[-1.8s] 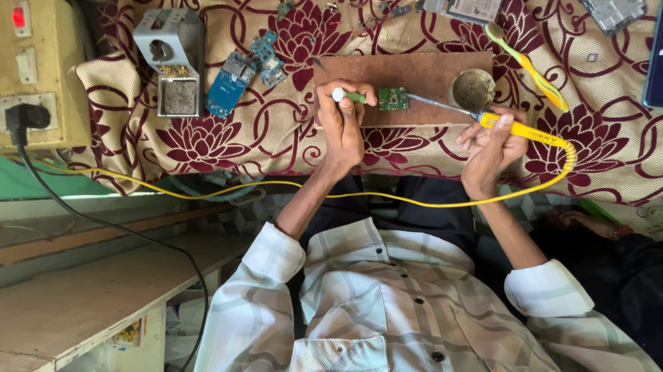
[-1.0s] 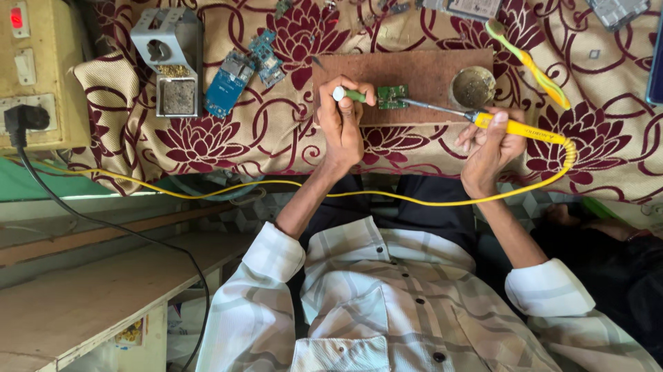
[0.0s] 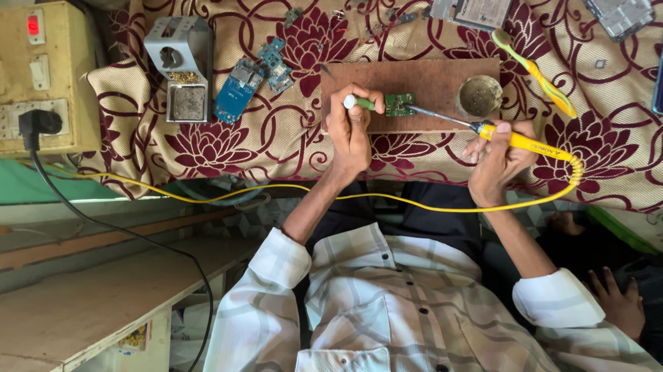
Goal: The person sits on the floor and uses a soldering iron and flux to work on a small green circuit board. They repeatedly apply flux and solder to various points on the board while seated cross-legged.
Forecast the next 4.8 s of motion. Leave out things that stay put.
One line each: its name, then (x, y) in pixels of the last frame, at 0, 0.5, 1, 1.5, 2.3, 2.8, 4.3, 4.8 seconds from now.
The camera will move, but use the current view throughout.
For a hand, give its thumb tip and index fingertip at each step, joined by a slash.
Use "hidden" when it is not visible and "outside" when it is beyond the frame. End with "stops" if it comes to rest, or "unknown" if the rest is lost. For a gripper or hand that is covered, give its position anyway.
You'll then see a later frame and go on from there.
yellow soldering iron: (499, 134) (501, 133) (494, 126) (496, 119) (513, 124) (510, 147) (487, 163) (479, 168)
right hand: (505, 125)/(497, 133) (499, 120)/(496, 130) (484, 114)/(486, 124) (479, 105)/(486, 118) (509, 110)/(507, 116) (512, 134)/(508, 140) (484, 159)/(485, 151) (472, 166)/(475, 155)

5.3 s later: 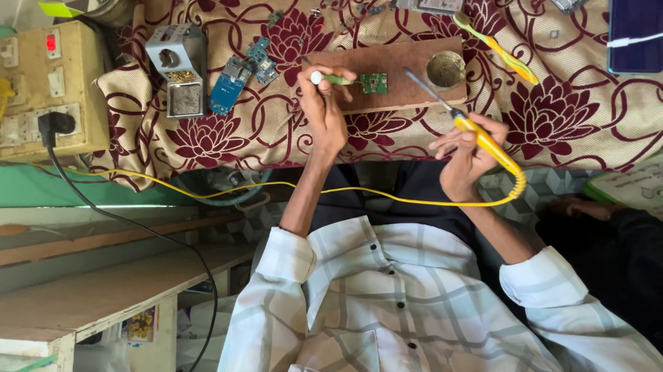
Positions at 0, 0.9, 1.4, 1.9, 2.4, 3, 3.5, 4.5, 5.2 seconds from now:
yellow soldering iron: (471, 129) (532, 111) (519, 104) (516, 101) (546, 84) (550, 82) (476, 114) (463, 115) (458, 115)
left hand: (321, 76)/(333, 71) (323, 80)/(330, 75) (322, 82)/(327, 77) (322, 82)/(327, 78) (324, 83)/(329, 78) (324, 85)/(329, 80) (325, 85)/(330, 79) (329, 89)/(334, 81) (333, 88)/(337, 80)
right hand: (470, 132)/(473, 120) (537, 112)/(537, 102) (529, 93)/(522, 98) (526, 86)/(521, 97) (548, 65)/(540, 81) (548, 85)/(551, 79) (490, 109)/(477, 104) (470, 110)/(461, 105) (462, 113)/(458, 108)

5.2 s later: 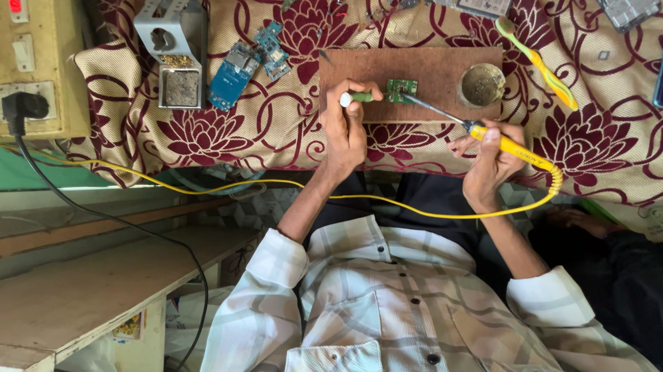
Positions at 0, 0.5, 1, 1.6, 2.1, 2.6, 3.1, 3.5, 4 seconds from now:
yellow soldering iron: (487, 135) (479, 141) (479, 119) (487, 116) (483, 79) (480, 53) (481, 56) (488, 63) (482, 114)
right hand: (492, 134)/(486, 126) (477, 136)/(476, 132) (467, 108)/(470, 116) (476, 100)/(480, 110) (459, 67)/(465, 79) (449, 45)/(477, 74) (451, 54)/(465, 66) (459, 60)/(473, 78) (449, 106)/(456, 106)

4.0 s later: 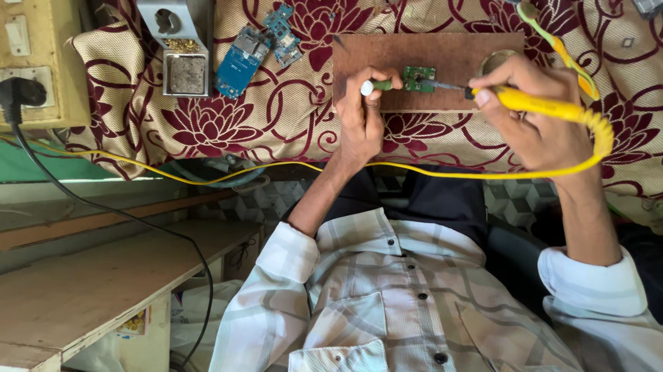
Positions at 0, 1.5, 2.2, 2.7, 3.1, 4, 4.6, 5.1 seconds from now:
yellow soldering iron: (512, 99) (610, 122) (541, 126) (519, 123) (526, 126) (516, 124) (511, 126) (511, 127)
right hand: (477, 91)/(484, 91) (620, 102)/(605, 117) (556, 130)/(547, 115) (532, 120)/(524, 109) (547, 120)/(532, 119) (526, 126)/(517, 113) (518, 125)/(514, 118) (518, 121)/(516, 118)

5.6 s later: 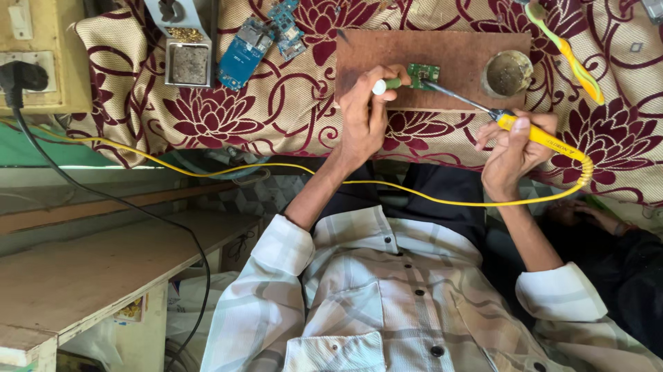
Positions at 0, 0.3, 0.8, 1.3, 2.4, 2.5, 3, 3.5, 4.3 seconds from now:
yellow soldering iron: (514, 125) (514, 128) (506, 136) (517, 106) (460, 50) (483, 41) (509, 67) (522, 68) (519, 121)
green screwdriver with white cap: (391, 84) (392, 84) (393, 85) (395, 82) (378, 70) (376, 71) (377, 79) (389, 89) (385, 90)
left hand: (385, 83)/(392, 71) (387, 84)/(394, 71) (388, 85)/(396, 73) (388, 83)/(395, 69) (373, 71)/(375, 58) (370, 70)/(374, 58) (371, 79)/(374, 71) (383, 86)/(387, 83) (378, 83)/(383, 80)
right hand: (522, 123)/(519, 120) (516, 123)/(515, 125) (500, 126)/(507, 128) (508, 92)/(514, 107) (465, 38)/(488, 35) (474, 41)/(486, 47) (484, 59)/(508, 80) (487, 66)/(513, 80) (520, 111)/(516, 123)

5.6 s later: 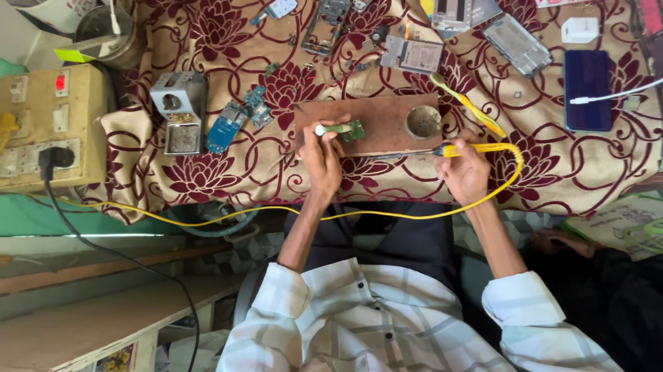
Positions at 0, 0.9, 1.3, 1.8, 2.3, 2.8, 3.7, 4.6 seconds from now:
yellow soldering iron: (456, 151) (454, 144) (454, 144) (441, 144) (441, 143) (443, 145) (438, 150) (439, 152)
green screwdriver with white cap: (335, 129) (309, 133) (310, 150) (315, 145) (318, 134) (319, 131) (312, 134) (313, 135)
left hand: (326, 130)/(330, 127) (299, 135)/(304, 129) (304, 152)/(305, 145) (307, 149)/(310, 144) (308, 134)/(312, 128) (310, 131)/(312, 125) (305, 132)/(306, 125) (305, 132)/(305, 125)
right hand: (464, 144)/(461, 149) (470, 138)/(468, 140) (460, 133)/(461, 142) (444, 138)/(445, 145) (451, 138)/(443, 138) (439, 147)/(442, 139) (439, 146)/(437, 144) (439, 146)/(437, 146)

